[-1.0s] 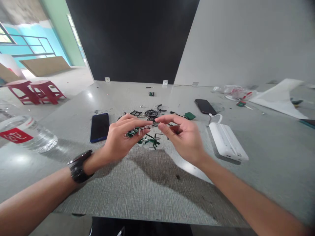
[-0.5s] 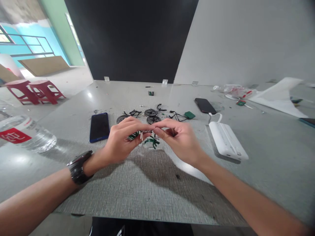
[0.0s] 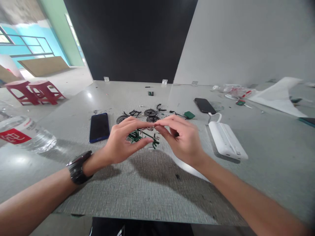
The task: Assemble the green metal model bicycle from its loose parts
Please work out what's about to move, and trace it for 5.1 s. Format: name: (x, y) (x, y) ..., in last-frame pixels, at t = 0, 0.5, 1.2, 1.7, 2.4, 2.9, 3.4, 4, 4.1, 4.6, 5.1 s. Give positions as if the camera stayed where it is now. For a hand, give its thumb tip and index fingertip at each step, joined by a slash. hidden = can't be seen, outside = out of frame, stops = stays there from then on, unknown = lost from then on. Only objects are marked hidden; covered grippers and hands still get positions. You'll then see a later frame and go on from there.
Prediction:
silver model handlebar: (153, 126) (153, 126) (152, 128) (153, 134) (151, 131) (166, 168) (166, 166) (164, 160) (164, 160) (161, 149) (145, 123)
left hand: (152, 138)/(155, 126) (145, 128)/(153, 125) (147, 129)/(154, 127) (148, 133)/(154, 133) (146, 135)/(150, 134) (161, 171)/(161, 172) (161, 168)/(161, 168) (162, 164)/(160, 164) (162, 165)/(160, 163) (163, 160)/(159, 154) (154, 132)/(145, 126)
right hand: (158, 127)/(153, 127) (157, 127)/(153, 126) (159, 128)/(155, 129) (159, 133)/(151, 131) (171, 111)/(173, 109) (170, 115)/(167, 117) (165, 128)/(159, 130) (164, 129)/(157, 131) (164, 129)/(157, 131) (162, 126)/(160, 129) (163, 126)/(160, 126)

